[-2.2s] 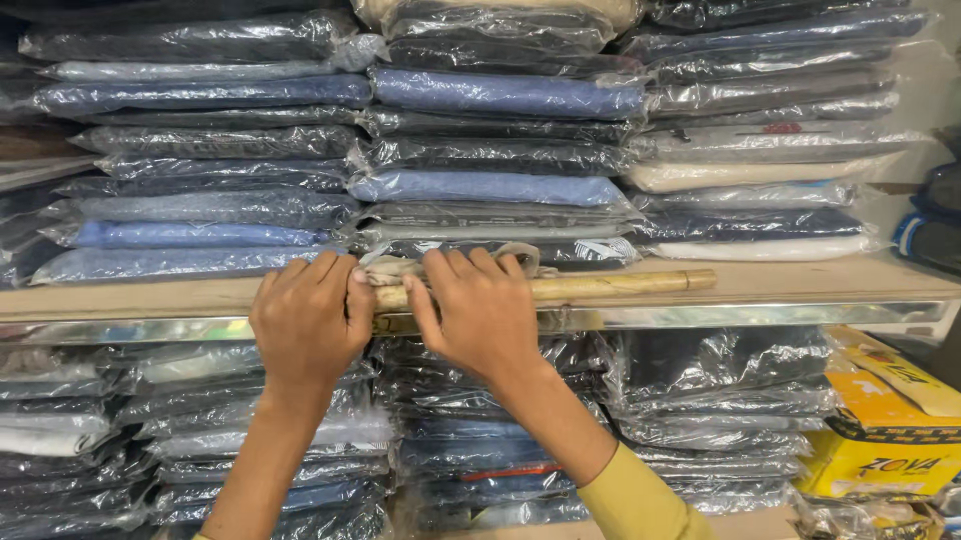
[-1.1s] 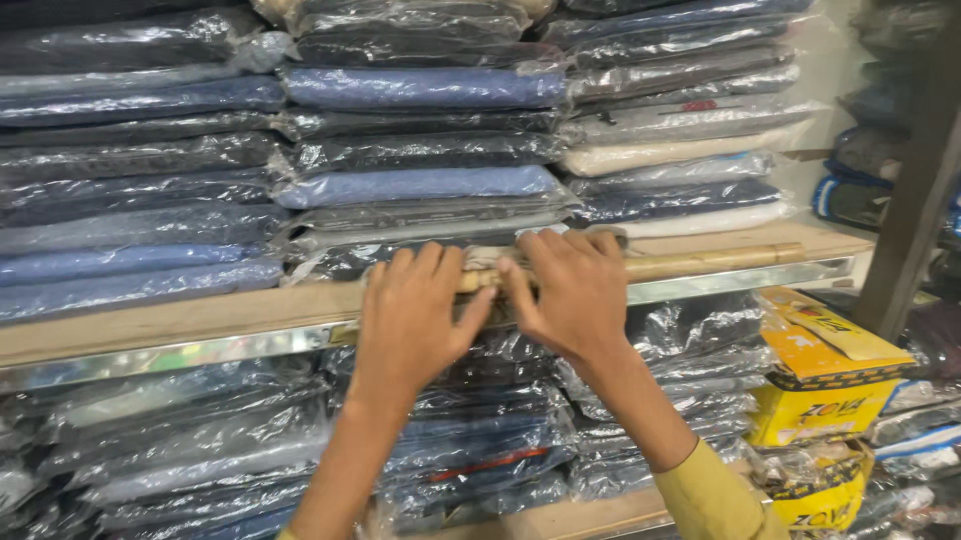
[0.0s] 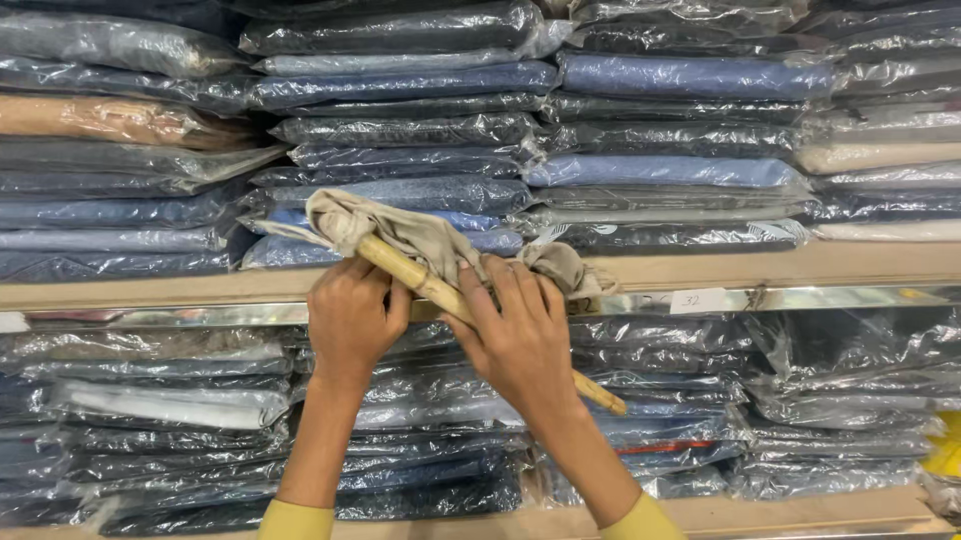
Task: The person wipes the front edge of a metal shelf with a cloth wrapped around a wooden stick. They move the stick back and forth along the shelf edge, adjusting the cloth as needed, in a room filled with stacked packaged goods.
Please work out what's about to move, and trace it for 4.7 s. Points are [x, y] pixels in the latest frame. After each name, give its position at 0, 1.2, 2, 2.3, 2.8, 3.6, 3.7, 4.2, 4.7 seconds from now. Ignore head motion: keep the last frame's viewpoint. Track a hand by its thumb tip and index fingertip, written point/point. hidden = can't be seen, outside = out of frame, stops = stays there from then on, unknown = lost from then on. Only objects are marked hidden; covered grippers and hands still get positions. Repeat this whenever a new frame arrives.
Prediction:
wooden stick with beige cloth tied on: [451, 300] [707, 279] [630, 265] [599, 261] [538, 271] [296, 291] [312, 293] [216, 301] [157, 318]
left hand: [401, 271]/[390, 276] [391, 275]/[382, 287] [331, 288]/[333, 281] [335, 283]/[336, 282] [330, 288]/[334, 284] [224, 304]/[220, 288] [158, 317]/[147, 292] outside/[7, 311] outside
right hand: [455, 316]/[474, 269] [680, 271]/[699, 276] [605, 273]/[620, 291] [573, 275]/[583, 288] [520, 286]/[538, 299] [286, 288]/[312, 270] [306, 293]/[329, 266] [223, 310]/[234, 280] [135, 343]/[165, 291]

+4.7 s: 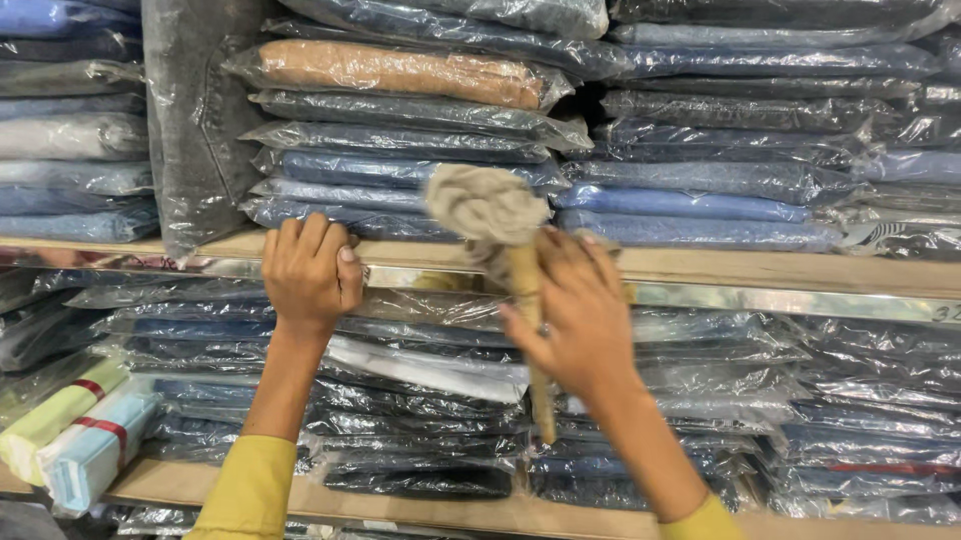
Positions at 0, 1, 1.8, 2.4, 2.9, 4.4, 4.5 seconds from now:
wooden stick with beige cloth tied on: [526, 285] [667, 287] [676, 264] outside [887, 314] outside outside
left hand: [349, 246]/[343, 246] [352, 243]/[346, 256] [329, 250]/[333, 268] [366, 250]/[365, 269] [753, 280]/[725, 277] outside outside
right hand: [507, 307]/[530, 259] [641, 277]/[671, 259] [660, 264]/[693, 205] [930, 278]/outside [867, 299]/[887, 283] outside outside

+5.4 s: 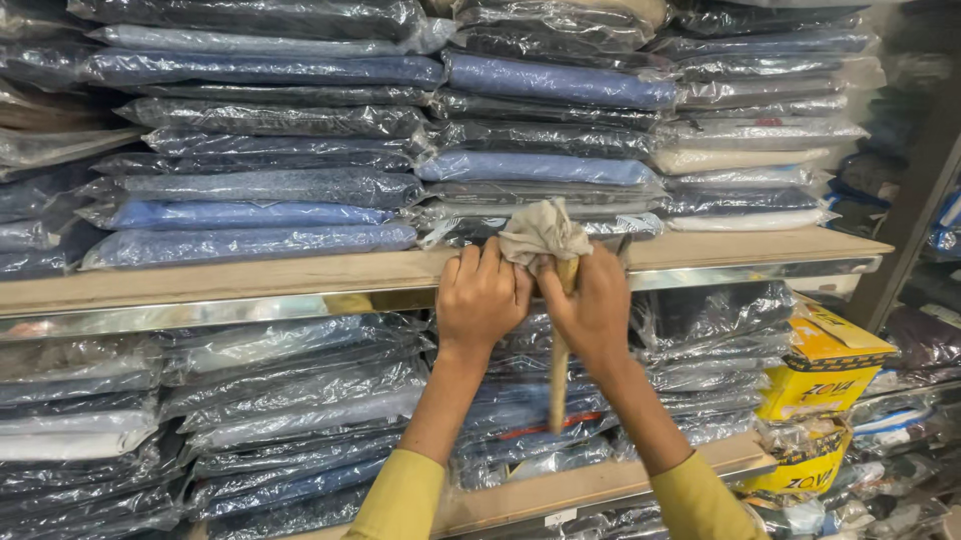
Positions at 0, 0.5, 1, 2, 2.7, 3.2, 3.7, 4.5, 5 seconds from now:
wooden stick with beige cloth tied on: [565, 282] [605, 276] [520, 292] [621, 233] [710, 216] [590, 230] [550, 229] [409, 242] [367, 244]
left hand: [516, 260]/[500, 263] [506, 256]/[491, 259] [454, 254]/[439, 217] [399, 275]/[412, 184] [672, 272]/[657, 249] [470, 235]/[449, 225] [353, 259]/[334, 232] [218, 280]/[200, 264] [58, 270]/[57, 260]
right hand: [552, 268]/[570, 258] [584, 251]/[608, 254] [491, 263]/[510, 241] [571, 220]/[550, 174] [679, 220]/[654, 184] [599, 235]/[576, 217] [580, 240]/[547, 215] [479, 253]/[436, 227] [482, 246]/[431, 223]

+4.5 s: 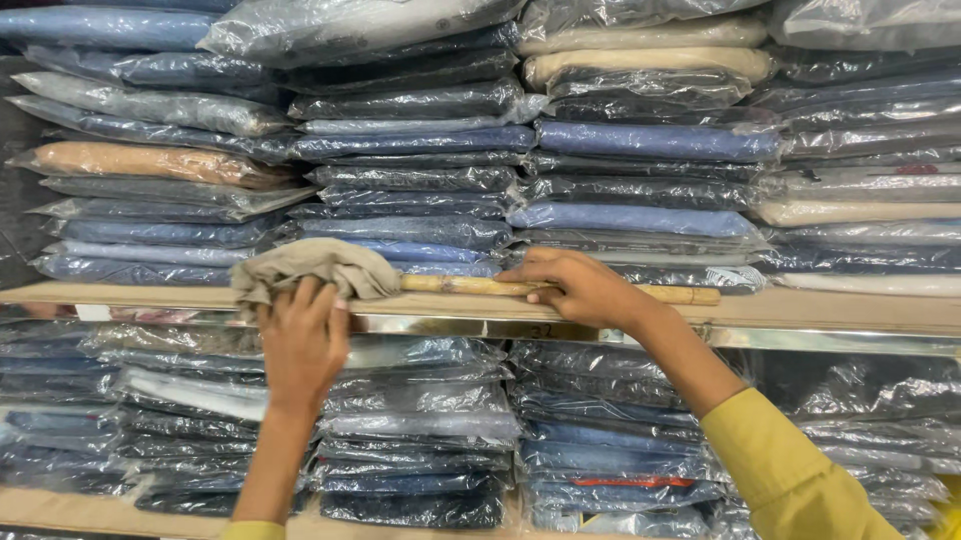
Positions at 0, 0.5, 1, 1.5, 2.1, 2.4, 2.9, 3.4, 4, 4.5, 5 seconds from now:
wooden stick with beige cloth tied on: [473, 285] [443, 284] [467, 288] [396, 278] [298, 248] [260, 180] [336, 204] [394, 223] [487, 153] [576, 181] [603, 181]
left hand: [343, 300]/[339, 288] [272, 284]/[275, 278] [302, 314]/[304, 292] [259, 309]/[259, 292] [115, 214]/[104, 211] [130, 159]/[112, 86] [174, 204]/[162, 163] [296, 236]/[296, 216] [372, 138]/[352, 90] [440, 183]/[444, 152] [498, 215]/[513, 175]
right hand: [531, 299]/[498, 275] [531, 294]/[492, 272] [506, 298]/[486, 276] [442, 285]/[421, 262] [351, 267]/[334, 241] [346, 233]/[327, 202] [410, 239]/[400, 211] [427, 246]/[416, 219] [537, 189]/[506, 147] [646, 230]/[608, 173] [678, 228]/[648, 181]

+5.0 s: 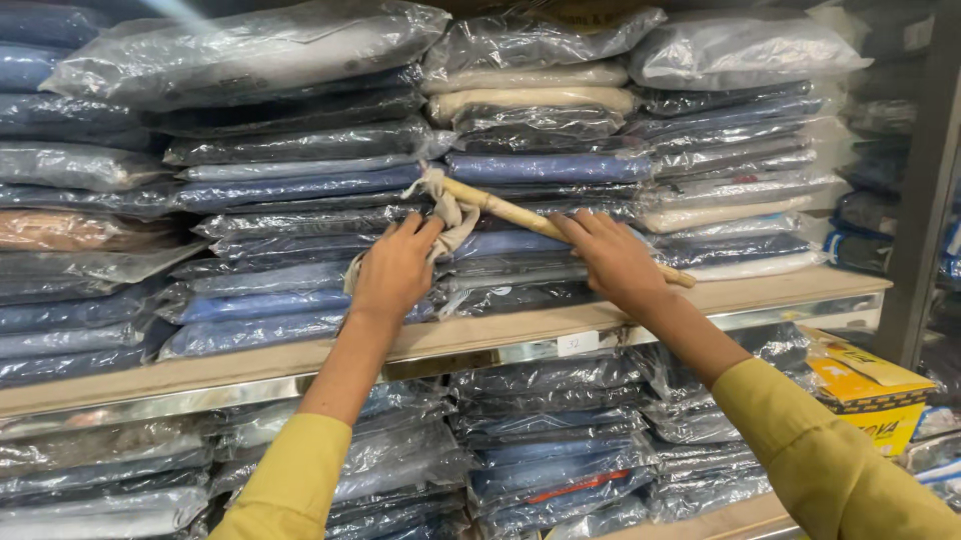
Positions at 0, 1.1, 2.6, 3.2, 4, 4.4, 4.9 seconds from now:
wooden stick with beige cloth tied on: [518, 216] [668, 239] [732, 256] [711, 267] [725, 254] [749, 260] [751, 260]
left hand: [423, 255]/[434, 217] [567, 286]/[568, 274] [628, 238]/[642, 212] [665, 158]/[679, 149] [697, 153]/[708, 129] [719, 124]/[733, 104] [702, 203]/[719, 189]
right hand: [583, 249]/[556, 213] [684, 257]/[668, 214] [769, 266]/[756, 247] [770, 269]/[750, 258] [771, 263]/[761, 242] [772, 269]/[758, 239] [756, 265]/[756, 238]

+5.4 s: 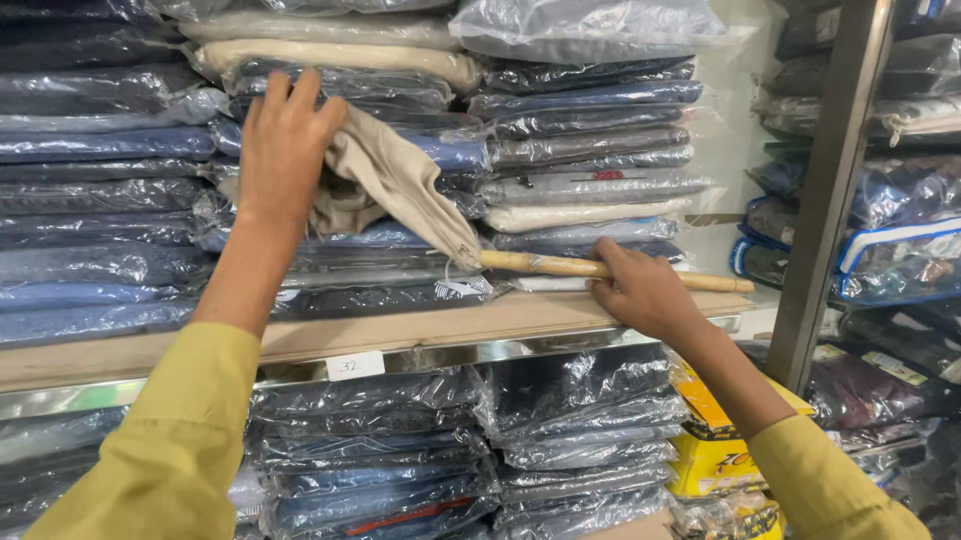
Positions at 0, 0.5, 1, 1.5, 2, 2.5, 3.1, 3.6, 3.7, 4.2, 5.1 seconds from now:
wooden stick with beige cloth tied on: [518, 262] [497, 291] [473, 291] [357, 316] [381, 318] [211, 328] [125, 339] [117, 331] [72, 334] [64, 334] outside
left hand: [321, 124]/[327, 114] [311, 226]/[311, 223] [249, 337]/[242, 307] [63, 318]/[64, 300] [173, 322]/[181, 290] outside outside outside outside outside outside
right hand: [592, 286]/[596, 260] [538, 303]/[538, 276] [540, 306]/[540, 279] [466, 305]/[468, 294] [453, 315]/[449, 300] [312, 335]/[317, 309] [280, 335]/[274, 311] [231, 325]/[229, 307] [220, 330]/[217, 314] [154, 341]/[123, 316] [141, 334]/[160, 314]

